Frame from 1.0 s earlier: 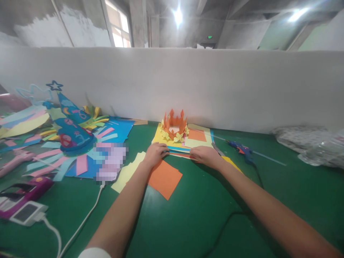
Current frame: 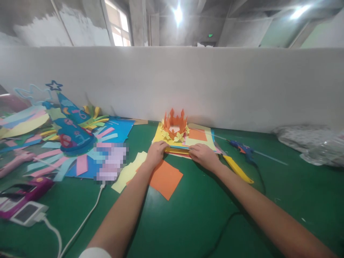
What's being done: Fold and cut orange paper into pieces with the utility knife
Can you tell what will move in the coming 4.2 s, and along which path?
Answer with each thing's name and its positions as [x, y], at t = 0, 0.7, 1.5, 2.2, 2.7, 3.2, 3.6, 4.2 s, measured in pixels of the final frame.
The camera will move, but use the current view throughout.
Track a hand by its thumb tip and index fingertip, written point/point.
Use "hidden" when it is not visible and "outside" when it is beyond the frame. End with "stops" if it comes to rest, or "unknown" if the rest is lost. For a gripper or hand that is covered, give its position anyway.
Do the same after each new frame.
left hand: [161, 149]/[169, 148] [164, 147]/[170, 148] [160, 150]/[168, 149] [171, 148]/[171, 152] [170, 147]/[170, 150] [174, 149]/[172, 153] [170, 148]/[169, 153] [170, 148]/[171, 151]
right hand: [190, 153]/[190, 155] [186, 154]/[186, 152] [186, 149]/[185, 152] [185, 151]/[185, 155] [184, 150]/[185, 153] [185, 150]/[184, 154] [184, 151]/[184, 154] [183, 153]/[180, 152]

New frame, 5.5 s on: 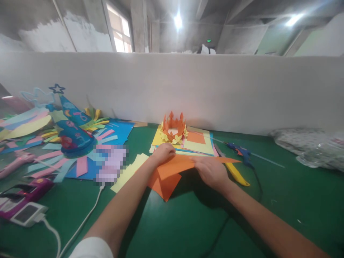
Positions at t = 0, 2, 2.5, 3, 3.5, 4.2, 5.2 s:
large orange paper sheet: [191, 163] [189, 173] [185, 181] [180, 163] [180, 187] [190, 174] [185, 178]
left hand: [174, 153]/[174, 156] [172, 159]/[172, 155] [170, 162]/[170, 153] [165, 164]/[168, 154] [171, 164]/[173, 159] [180, 167]/[178, 159] [175, 160]/[174, 157]

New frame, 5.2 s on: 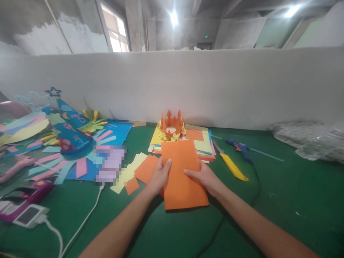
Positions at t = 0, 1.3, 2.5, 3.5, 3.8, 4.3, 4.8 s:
large orange paper sheet: [183, 175] [174, 179] [173, 179] [173, 179] [176, 172] [182, 161] [182, 164]
left hand: [173, 158]/[172, 155] [164, 162]/[167, 156] [156, 166]/[158, 166] [159, 163]/[159, 162] [162, 155]/[157, 151] [167, 158]/[167, 161] [167, 159]/[165, 166]
right hand: [184, 170]/[185, 158] [177, 181]/[171, 169] [176, 183]/[168, 174] [176, 180]/[171, 170] [187, 162]/[192, 152] [194, 157]/[192, 153] [193, 159]/[192, 154]

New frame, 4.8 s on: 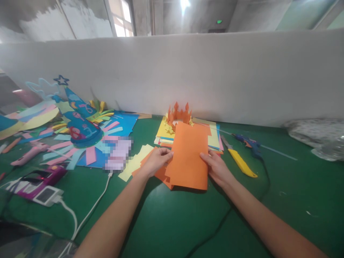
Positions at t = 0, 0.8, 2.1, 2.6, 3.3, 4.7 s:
large orange paper sheet: [190, 157] [188, 157] [184, 157] [178, 162] stops
left hand: [174, 151]/[171, 158] [174, 153]/[171, 154] [170, 158]/[167, 150] [164, 164]/[166, 162] stops
right hand: [201, 153]/[200, 148] [195, 150]/[200, 145] [190, 161]/[196, 148] [186, 166]/[187, 147] [174, 186]/[166, 185] [175, 186]/[166, 185]

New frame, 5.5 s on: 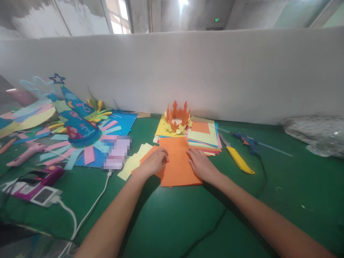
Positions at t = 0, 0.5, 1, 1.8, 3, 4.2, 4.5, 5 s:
left hand: [161, 163]/[167, 164] [161, 163]/[167, 164] [163, 164]/[166, 157] [165, 154]/[160, 142] [162, 144]/[162, 151] [160, 152]/[162, 153] stops
right hand: [190, 159]/[185, 153] [192, 152]/[186, 146] [191, 152]/[186, 148] [185, 145]/[183, 143] [183, 146]/[183, 147] [183, 138]/[187, 137] [184, 142]/[189, 141] [192, 173]/[201, 167]

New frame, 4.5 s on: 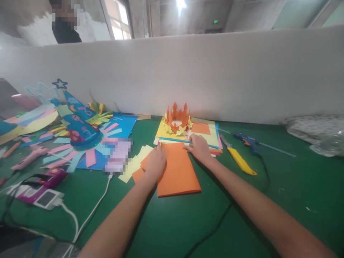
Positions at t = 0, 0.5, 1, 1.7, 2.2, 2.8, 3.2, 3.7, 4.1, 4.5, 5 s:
large orange paper sheet: [177, 169] [176, 169] [176, 164] [166, 163] [164, 162] [164, 163] [164, 162] [164, 162] [163, 162] [164, 163] [166, 176]
yellow utility knife: [238, 158] [238, 158] [238, 158] [229, 156] [217, 185] [210, 186] [206, 184] [206, 184] [203, 176] [194, 166] [202, 179]
left hand: [160, 154]/[162, 154] [159, 154]/[162, 155] [158, 150]/[161, 148] [148, 150]/[147, 152] [174, 157]/[178, 155] [179, 163]/[177, 156] [181, 165]/[177, 155] [180, 165]/[177, 155] [180, 165]/[176, 152] [181, 165]/[177, 152] [178, 162]/[178, 162]
right hand: [184, 144]/[190, 142] [193, 175]/[201, 168] [212, 164]/[216, 158] [235, 165]/[226, 153] [226, 190]/[211, 182] [220, 191]/[201, 181] [210, 189]/[198, 179] [212, 188]/[200, 179] [208, 180]/[196, 173] [198, 169]/[189, 163] [206, 181]/[194, 173]

